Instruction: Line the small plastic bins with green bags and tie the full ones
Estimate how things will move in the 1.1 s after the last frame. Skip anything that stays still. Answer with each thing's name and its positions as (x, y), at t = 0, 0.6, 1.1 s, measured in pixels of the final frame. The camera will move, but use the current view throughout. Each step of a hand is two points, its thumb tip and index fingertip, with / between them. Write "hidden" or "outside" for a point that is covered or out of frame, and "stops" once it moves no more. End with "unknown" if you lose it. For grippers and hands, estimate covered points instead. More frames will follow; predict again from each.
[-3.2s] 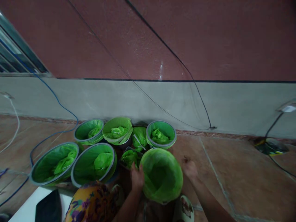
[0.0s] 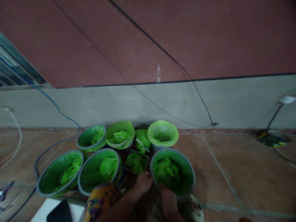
dark blue plastic bin: (173, 176) (168, 180) (166, 178)
gray bin rim ring: (173, 173) (168, 178) (165, 176)
filled green drawstring bag: (170, 173) (167, 177) (163, 175)
left hand: (151, 178)/(152, 180) (151, 178)/(148, 174) (149, 177)/(149, 173)
right hand: (166, 192)/(161, 189) (189, 180)/(192, 178) (191, 178)/(190, 179)

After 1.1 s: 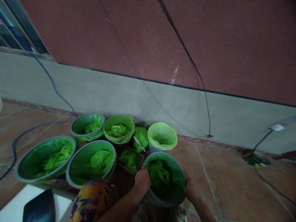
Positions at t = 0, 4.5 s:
gray bin rim ring: (164, 179) (164, 134)
left hand: (145, 177)/(145, 173) (155, 158)/(154, 160)

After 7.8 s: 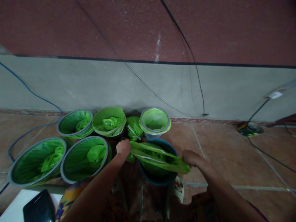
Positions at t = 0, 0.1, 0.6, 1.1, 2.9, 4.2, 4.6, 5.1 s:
left hand: (127, 145)/(128, 145) (127, 145)/(128, 145) (136, 145)/(133, 141) (147, 171)/(151, 167) (143, 165)/(144, 167) (165, 153)/(166, 147) (155, 142)/(158, 147) (160, 147)/(162, 154)
right hand: (185, 164)/(186, 165) (186, 165)/(187, 166) (168, 154)/(167, 150) (160, 150)/(161, 147) (163, 146)/(160, 146) (174, 133)/(172, 132) (172, 135)/(168, 135) (161, 138)/(162, 134)

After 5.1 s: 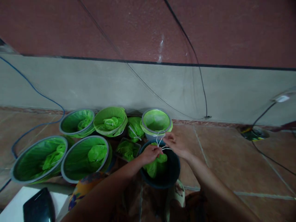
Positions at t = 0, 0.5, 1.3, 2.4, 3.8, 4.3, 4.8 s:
left hand: (161, 149)/(163, 157) (155, 146)/(156, 152) (157, 148)/(160, 148) (153, 147)/(151, 152) (161, 154)/(162, 158) (157, 150)/(155, 151) (155, 152)/(153, 150)
right hand: (162, 140)/(163, 136) (156, 153)/(159, 157) (156, 148)/(152, 147) (168, 145)/(170, 151) (159, 153)/(154, 151) (155, 151)/(157, 153) (155, 156)/(156, 155)

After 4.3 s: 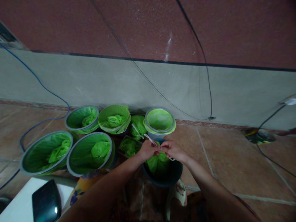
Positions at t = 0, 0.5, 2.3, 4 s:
left hand: (161, 148)/(159, 149) (159, 150)/(157, 148) (154, 149)/(154, 151) (160, 147)/(158, 150)
right hand: (159, 149)/(160, 151) (158, 154)/(159, 153) (169, 149)/(167, 147) (161, 151)/(162, 155)

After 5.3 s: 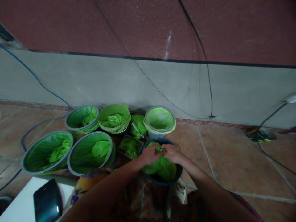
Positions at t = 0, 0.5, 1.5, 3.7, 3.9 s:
filled green drawstring bag: (161, 163) (163, 163) (164, 164) (132, 113) (132, 113)
left hand: (163, 154)/(160, 147) (155, 155)/(159, 148) (156, 150)/(158, 151) unknown
right hand: (164, 152)/(160, 152) (163, 147)/(160, 146) (160, 152)/(157, 145) unknown

